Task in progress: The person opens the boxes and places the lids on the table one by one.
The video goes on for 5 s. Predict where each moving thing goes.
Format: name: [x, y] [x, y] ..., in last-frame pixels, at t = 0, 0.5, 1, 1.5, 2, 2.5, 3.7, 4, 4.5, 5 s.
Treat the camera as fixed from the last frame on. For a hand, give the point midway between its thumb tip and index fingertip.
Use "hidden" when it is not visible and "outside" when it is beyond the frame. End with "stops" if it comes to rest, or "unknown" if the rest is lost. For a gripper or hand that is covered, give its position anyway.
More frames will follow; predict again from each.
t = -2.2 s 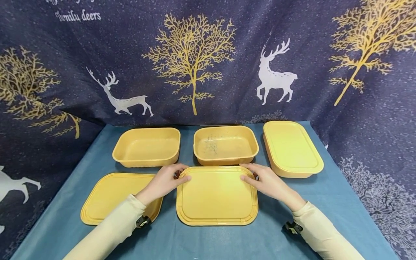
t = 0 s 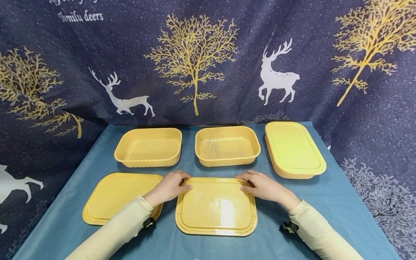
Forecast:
left hand: [191, 184] [191, 185] [191, 185] [190, 185] [190, 177] [187, 166] [225, 153] [238, 149] [259, 148] [270, 153]
right hand: [237, 183] [237, 185] [236, 185] [235, 184] [235, 181] [232, 172] [268, 160] [274, 158] [278, 159] [277, 162]

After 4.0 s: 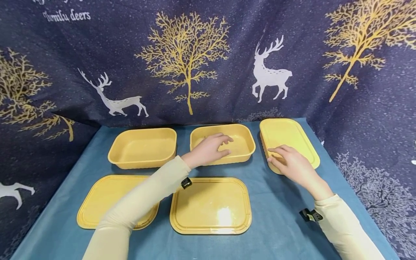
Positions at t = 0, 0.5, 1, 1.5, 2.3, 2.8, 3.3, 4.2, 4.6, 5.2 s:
yellow plastic lid: [289, 142] [289, 142] [289, 142] [289, 142] [289, 142] [289, 142] [289, 142] [288, 145] [283, 144] [272, 141]
yellow plastic box: [287, 150] [287, 150] [287, 150] [286, 150] [287, 151] [287, 151] [286, 150] [286, 153] [281, 151] [270, 148]
yellow plastic box with scribble marks: [222, 144] [222, 144] [222, 144] [222, 144] [222, 144] [222, 144] [222, 144] [219, 144] [215, 145] [205, 145]
left hand: [232, 147] [253, 146] [265, 150] [268, 149] [272, 151] [277, 156] [271, 150] [274, 156] [270, 158] [259, 155]
right hand: [268, 155] [272, 156] [272, 159] [275, 161] [278, 163] [286, 165] [288, 166] [305, 168] [304, 165] [292, 161]

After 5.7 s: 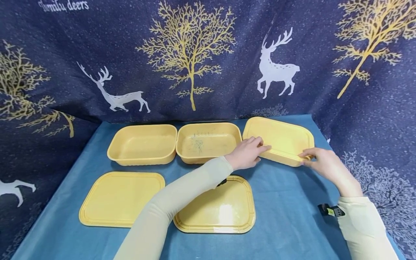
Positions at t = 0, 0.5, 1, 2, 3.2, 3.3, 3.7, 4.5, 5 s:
yellow plastic lid: [278, 139] [287, 140] [288, 139] [296, 140] stops
yellow plastic box: [277, 147] [286, 148] [287, 147] [295, 148] stops
left hand: [266, 154] [277, 156] [264, 148] [269, 142] [269, 147] stops
right hand: [300, 159] [313, 160] [298, 157] [312, 157] [299, 153] stops

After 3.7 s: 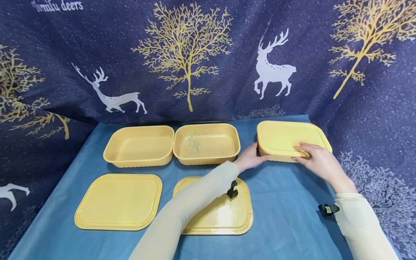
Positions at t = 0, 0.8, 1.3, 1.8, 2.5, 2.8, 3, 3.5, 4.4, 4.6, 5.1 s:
yellow plastic lid: [294, 139] [293, 138] [293, 138] [294, 137] [292, 134] [293, 133] [292, 131] stops
right hand: [295, 153] [295, 153] [294, 153] [296, 150] [292, 149] [290, 148] [290, 147] [291, 144] [299, 143] [303, 144] [309, 143]

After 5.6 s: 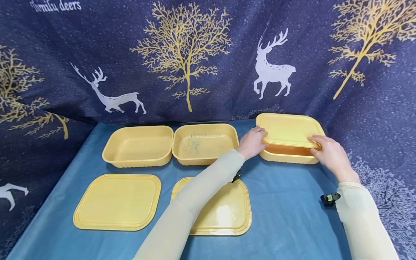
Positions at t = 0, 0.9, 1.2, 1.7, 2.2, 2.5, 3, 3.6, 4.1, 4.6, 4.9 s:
yellow plastic lid: [290, 131] [291, 129] [291, 129] [290, 127] [291, 123] [293, 121] [302, 119] [309, 123] [309, 140] [309, 159] [306, 172]
left hand: [268, 139] [269, 136] [269, 134] [268, 131] [270, 126] [270, 123] [273, 117] [273, 116] [275, 125] [275, 140] [275, 153]
right hand: [310, 144] [315, 139] [316, 138] [316, 136] [320, 131] [323, 127] [332, 120] [347, 115] [350, 121] [341, 133] [332, 145]

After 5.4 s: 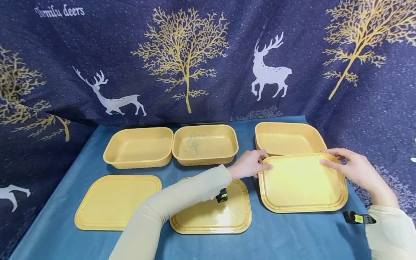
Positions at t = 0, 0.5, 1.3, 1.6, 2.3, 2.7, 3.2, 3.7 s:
yellow plastic lid: [303, 183] [303, 189] [298, 194] [297, 194] stops
left hand: [272, 165] [270, 171] [264, 177] [262, 177] [263, 178] [264, 178] [261, 179] [253, 176]
right hand: [323, 156] [319, 162] [309, 168] [307, 169] [307, 172] [307, 172] [306, 172] [292, 166]

